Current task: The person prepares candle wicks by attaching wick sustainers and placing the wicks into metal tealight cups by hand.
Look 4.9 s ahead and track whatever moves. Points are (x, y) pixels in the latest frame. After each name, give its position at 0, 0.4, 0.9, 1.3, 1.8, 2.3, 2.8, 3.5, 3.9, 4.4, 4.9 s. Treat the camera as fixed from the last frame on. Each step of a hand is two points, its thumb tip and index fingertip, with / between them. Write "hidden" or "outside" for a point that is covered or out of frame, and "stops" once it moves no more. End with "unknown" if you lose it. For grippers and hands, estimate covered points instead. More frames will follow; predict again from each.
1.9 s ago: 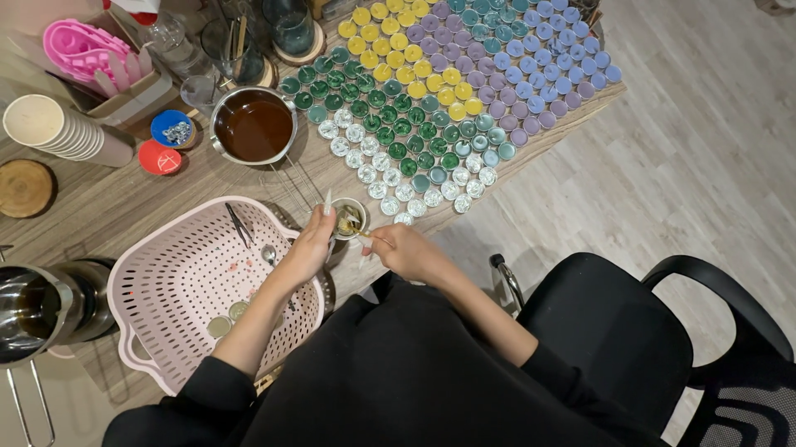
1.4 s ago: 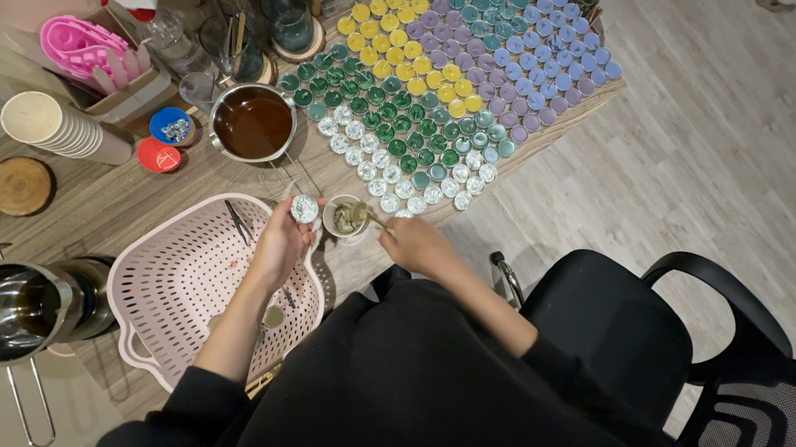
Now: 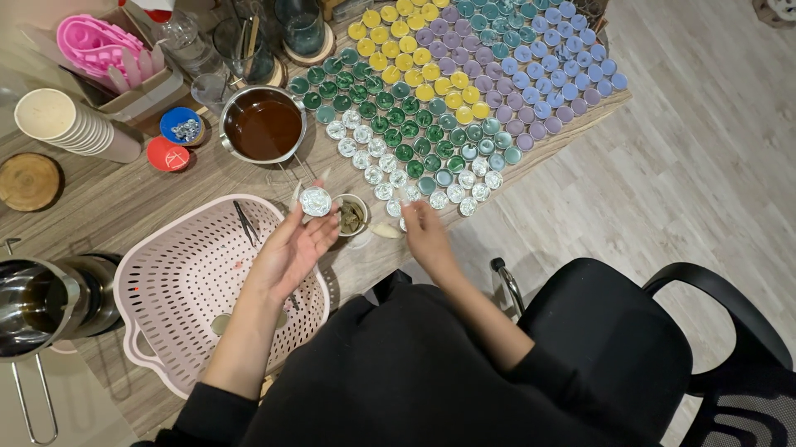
metal tealight cup: (316, 201) (393, 190) (473, 232) (453, 216) (454, 214) (454, 214) (441, 219) stops
left hand: (297, 204)/(321, 184) (390, 199)/(385, 171) (354, 190)/(330, 150) (318, 186)/(295, 157) (320, 192)/(301, 161) (313, 206)/(300, 181) (246, 263)/(247, 273) (243, 309)/(196, 283) (255, 304)/(227, 284) (248, 296)/(225, 283) (252, 246)/(264, 246)
right hand: (403, 203)/(405, 202) (403, 195)/(384, 203) (474, 234)/(468, 241) (453, 221)/(446, 231) (457, 218)/(448, 227) (454, 218)/(442, 230) (440, 242)/(443, 244) (358, 229)/(373, 220) (364, 229)/(373, 221) (358, 234)/(367, 224) (361, 234)/(370, 228)

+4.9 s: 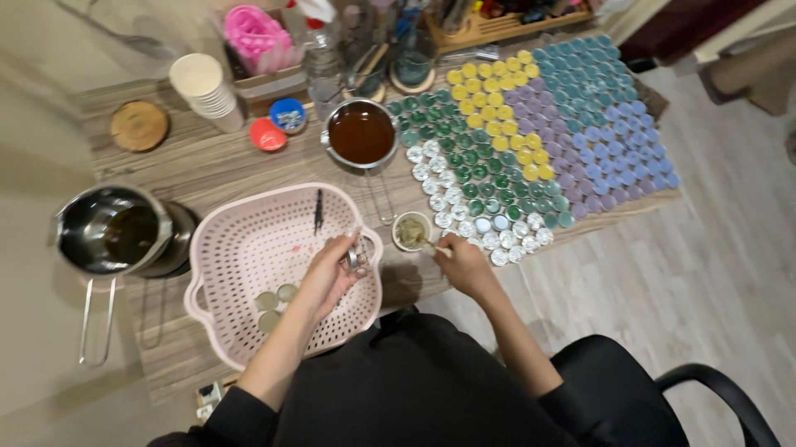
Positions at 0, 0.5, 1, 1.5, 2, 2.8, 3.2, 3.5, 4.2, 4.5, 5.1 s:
metal tealight cup: (354, 258) (406, 236) (412, 238) (403, 237) (385, 233) (406, 235) (411, 232) (414, 234) (411, 233) (420, 239) (395, 229)
left hand: (348, 237)/(354, 241) (416, 255)/(423, 215) (414, 251)/(420, 226) (413, 249)/(407, 218) (371, 219)/(390, 220) (398, 229)/(409, 229) (405, 227)/(415, 227) (409, 228)/(418, 226) (416, 227)/(413, 222) (431, 233)/(425, 232) (398, 211)/(398, 229)
right hand: (435, 254)/(442, 250) (443, 250)/(445, 249) (441, 251)/(443, 252) (450, 252)/(447, 260) (450, 256)/(446, 266) (432, 268)/(435, 268) (434, 264)/(434, 268) (432, 259)/(432, 267) (441, 255)/(433, 265) (450, 265)/(444, 278) (450, 258)/(444, 268)

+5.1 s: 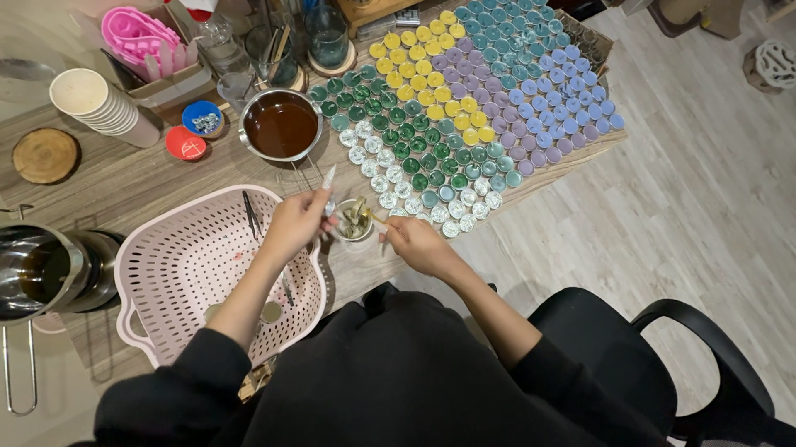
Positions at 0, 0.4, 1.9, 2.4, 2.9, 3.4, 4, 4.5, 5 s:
metal tealight cup: (330, 211) (301, 219) (322, 214) (284, 220) (267, 224) (294, 226) (438, 218) (449, 244) (441, 232)
left hand: (328, 191)/(335, 210) (295, 191)/(315, 205) (352, 225)/(346, 199) (283, 212)/(295, 220) (277, 217)/(274, 217) (300, 226)/(284, 219) (425, 208)/(412, 181) (347, 197)/(344, 199) (334, 197)/(333, 200)
right hand: (388, 232)/(387, 242) (386, 231)/(383, 243) (399, 228)/(393, 237) (376, 242)/(379, 242) (366, 228)/(370, 212) (365, 222)/(384, 187) (429, 236)/(419, 246) (449, 248)/(438, 258) (450, 236)/(434, 254)

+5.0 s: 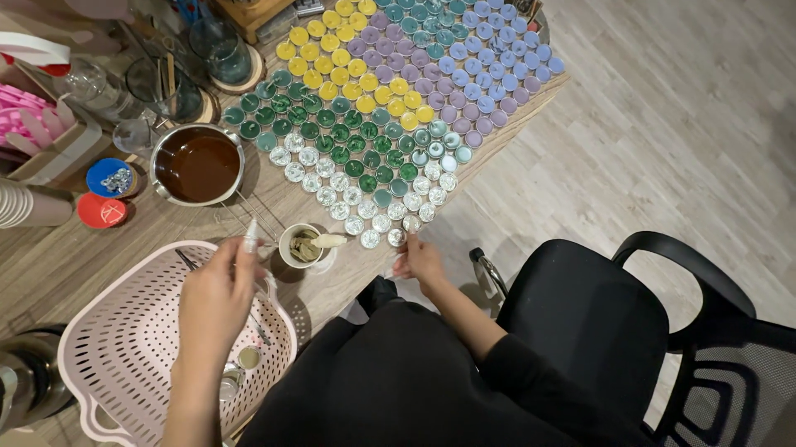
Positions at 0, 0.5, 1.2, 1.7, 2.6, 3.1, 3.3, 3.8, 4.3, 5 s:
metal tealight cup: (396, 236) (366, 248) stops
metal tealight cup: hidden hidden (185, 354) (185, 354) (199, 344) (194, 341) (187, 343) (182, 321) (191, 328) (245, 261)
gold spoon with cream handle: (322, 241) (322, 241) (300, 239) (319, 234) (324, 242) (321, 244) (322, 247) (324, 246) (322, 248) (287, 273)
left hand: (251, 245)/(256, 243) (175, 370)/(151, 358) (184, 367)/(144, 360) (182, 369)/(158, 378) (212, 347)/(171, 334) (201, 347)/(165, 336) (204, 345)/(171, 338) (174, 332)/(194, 326) (161, 316)/(201, 308) (213, 252)/(258, 237)
right hand: (412, 231)/(400, 253) (404, 230)/(398, 252) (302, 251)/(292, 222) (323, 242)/(326, 242) (335, 244)/(335, 257) (332, 246)/(334, 261) (332, 247)/(332, 260) (334, 247)/(332, 258) (334, 246)/(336, 263) (280, 294)/(286, 282)

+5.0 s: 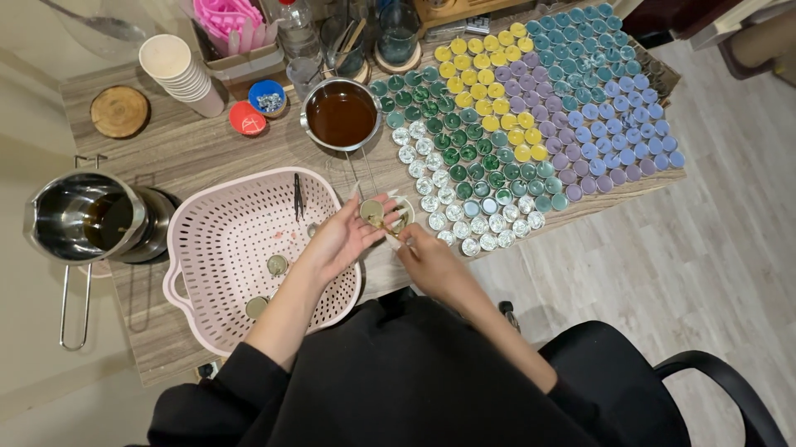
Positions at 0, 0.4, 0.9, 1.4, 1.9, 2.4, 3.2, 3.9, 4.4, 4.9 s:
metal tealight cup: (371, 211) (380, 215) (377, 213) (383, 213) (393, 218) stops
gold spoon with cream handle: (398, 236) (398, 233) (391, 232) (394, 231) (404, 233) (411, 236) (412, 236) (417, 232) (412, 228) (419, 222)
left hand: (356, 192)/(387, 196) (368, 201)/(390, 198) (366, 202)/(389, 200) (377, 201)/(396, 202) (395, 207)/(398, 205) (397, 201)/(393, 200) (394, 201)/(389, 198) (390, 196)/(393, 217) (396, 194)/(392, 215) (397, 194)/(391, 215)
right hand: (395, 249)/(399, 242) (404, 244)/(401, 243) (402, 244)/(394, 249) (397, 241)/(386, 249) (411, 240)/(400, 249) (417, 243)/(410, 247) (419, 241)/(415, 237) (428, 237)/(421, 237) (420, 236)/(418, 239) (436, 240)/(427, 220)

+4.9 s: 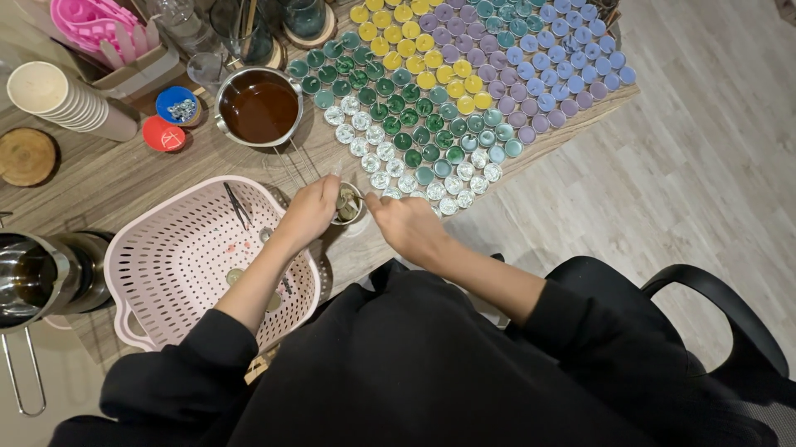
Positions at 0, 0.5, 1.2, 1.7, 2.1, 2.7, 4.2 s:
gold spoon with cream handle: (364, 200) (356, 207) (360, 220) (365, 225) (361, 214) (361, 209) (357, 208)
left hand: (333, 175)/(337, 198) (324, 173)/(335, 207) (332, 183)/(332, 221) (329, 181)/(328, 208) (336, 185)/(331, 213) stops
right hand: (386, 216)/(373, 196) (356, 213)/(353, 227) (362, 221)/(353, 234) (363, 221)/(351, 234) (362, 225)/(354, 228) (374, 224)/(368, 214) (366, 214)/(360, 206)

